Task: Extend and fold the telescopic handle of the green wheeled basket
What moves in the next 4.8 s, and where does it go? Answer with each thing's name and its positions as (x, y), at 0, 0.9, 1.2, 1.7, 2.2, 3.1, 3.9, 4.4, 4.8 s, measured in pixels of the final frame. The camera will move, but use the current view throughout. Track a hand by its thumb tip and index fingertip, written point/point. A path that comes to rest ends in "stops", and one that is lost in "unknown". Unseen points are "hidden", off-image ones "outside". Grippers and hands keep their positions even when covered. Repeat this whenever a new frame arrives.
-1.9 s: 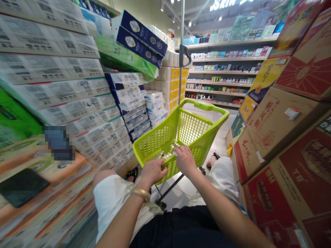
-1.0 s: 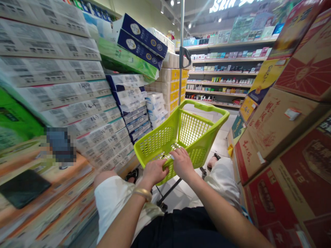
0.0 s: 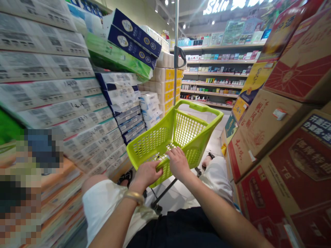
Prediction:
small white wipe: (172, 153) (182, 146) (172, 154) (170, 155) (175, 153) (182, 149) (184, 147) (185, 144) (202, 136)
left hand: (161, 169)/(160, 169) (161, 169)/(159, 168) (161, 169)/(159, 168) (160, 169)/(158, 169) (161, 169)/(158, 169) (160, 170)/(157, 171) (149, 162)/(151, 165) (164, 156)/(164, 143) (169, 161)/(171, 149)
right hand: (173, 158)/(166, 153) (185, 150)/(178, 145) (176, 156)/(170, 152) (175, 157)/(168, 153) (174, 157)/(168, 153) (184, 152)/(178, 148) (188, 148)/(181, 146) (188, 146)/(182, 143) (204, 139)/(198, 134)

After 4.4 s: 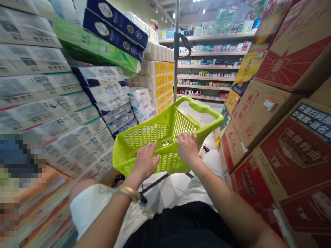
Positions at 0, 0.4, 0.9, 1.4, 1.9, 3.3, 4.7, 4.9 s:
small white wipe: (178, 141) (194, 131) (185, 138) (168, 147) (184, 138) (191, 136) (190, 138) (176, 145)
left hand: (157, 154)/(156, 142) (163, 160)/(164, 147) (162, 161)/(164, 147) (161, 161)/(164, 148) (162, 162)/(165, 148) (161, 161)/(164, 148) stops
right hand: (181, 143)/(175, 140) (197, 134)/(190, 130) (189, 140)/(182, 136) (171, 148)/(166, 146) (187, 141)/(180, 137) (195, 139)/(188, 134) (194, 140)/(186, 135) (179, 145)/(173, 143)

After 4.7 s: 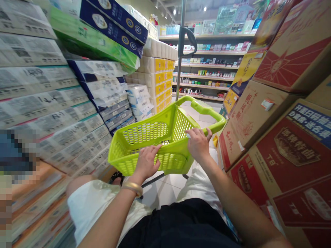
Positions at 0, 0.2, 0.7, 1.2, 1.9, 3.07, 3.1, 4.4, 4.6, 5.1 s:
small white wipe: (188, 136) (175, 143) (191, 135) (180, 140) (181, 141) (193, 133) (191, 134) (197, 135) (186, 138) (183, 138)
left hand: (157, 159)/(162, 145) (157, 160)/(162, 145) (157, 160)/(162, 146) (155, 159)/(160, 146) (156, 160)/(160, 146) (157, 155)/(158, 143) (158, 154)/(158, 141) (175, 155)/(176, 140) stops
right hand: (192, 138)/(185, 133) (178, 143)/(172, 141) (194, 137)/(186, 132) (185, 142)/(177, 139) (185, 142)/(177, 139) (196, 135)/(189, 132) (195, 135)/(188, 133) (199, 138)/(192, 131) (190, 141)/(181, 136) (188, 141)/(179, 136)

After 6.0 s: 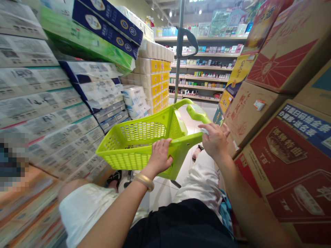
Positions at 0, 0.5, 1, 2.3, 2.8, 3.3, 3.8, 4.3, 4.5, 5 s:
green wheeled shopping basket: (155, 140) (155, 141) (157, 140) (171, 125) (171, 116) (170, 111) (169, 109) stops
small white wipe: (204, 131) (204, 131) (205, 135) (192, 132) (183, 124) (176, 115) (175, 115) (175, 115) (175, 114) (177, 111)
left hand: (169, 157)/(171, 141) (167, 157)/(170, 142) (166, 157)/(169, 143) (179, 143)/(178, 140) (166, 131)/(166, 134) (159, 121)/(161, 127) (158, 119)/(160, 125) stops
right hand: (204, 134)/(197, 129) (205, 134)/(196, 130) (207, 138)/(197, 133) (196, 137)/(186, 129) (182, 124)/(177, 124) (177, 116)/(173, 116) (173, 115)/(171, 114) (175, 115)/(172, 114) (176, 114)/(172, 112) (179, 112)/(174, 111)

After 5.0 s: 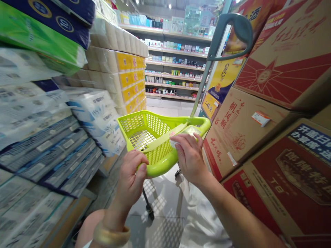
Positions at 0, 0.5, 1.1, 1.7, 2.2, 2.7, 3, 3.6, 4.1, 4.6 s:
green wheeled shopping basket: (157, 139) (155, 139) (152, 140) (151, 142) (149, 140) (150, 139) (153, 139) (158, 139) stops
small white wipe: (174, 143) (170, 145) (173, 140) (175, 134) (155, 137) (167, 132) (173, 129) (185, 133) (187, 136) (178, 139)
left hand: (145, 163)/(147, 169) (145, 160)/(148, 168) (146, 161)/(146, 170) (128, 163)/(130, 173) (162, 160)/(153, 158) (157, 160)/(145, 160) stops
right hand: (178, 144)/(169, 141) (173, 145)/(164, 144) (178, 135)/(170, 134) (174, 133)/(168, 132) (155, 135)/(150, 135) (150, 136)/(147, 139) (173, 128)/(168, 127) (183, 133)/(179, 125) (187, 135)/(180, 131) (178, 138)/(171, 135)

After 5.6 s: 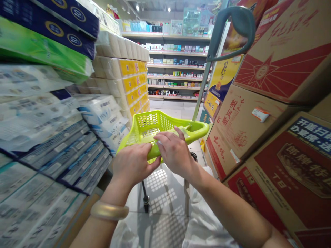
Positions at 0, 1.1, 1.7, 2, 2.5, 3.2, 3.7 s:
green wheeled shopping basket: (159, 136) (160, 136) (159, 133) (155, 133) (154, 133) (148, 134) (145, 136)
small white wipe: (159, 143) (184, 133) (179, 135) (188, 136) (179, 139) (177, 142) (175, 147)
left hand: (159, 156)/(148, 155) (153, 151)/(142, 150) (155, 138)/(154, 127) (165, 137)/(164, 129) (161, 138)/(161, 130) (148, 142)/(149, 134) (137, 140)/(143, 137)
right hand: (158, 143)/(152, 140) (183, 132)/(178, 130) (180, 136)/(176, 132) (187, 137)/(181, 137) (181, 139)/(175, 137) (179, 145)/(170, 141) (178, 150)/(169, 147)

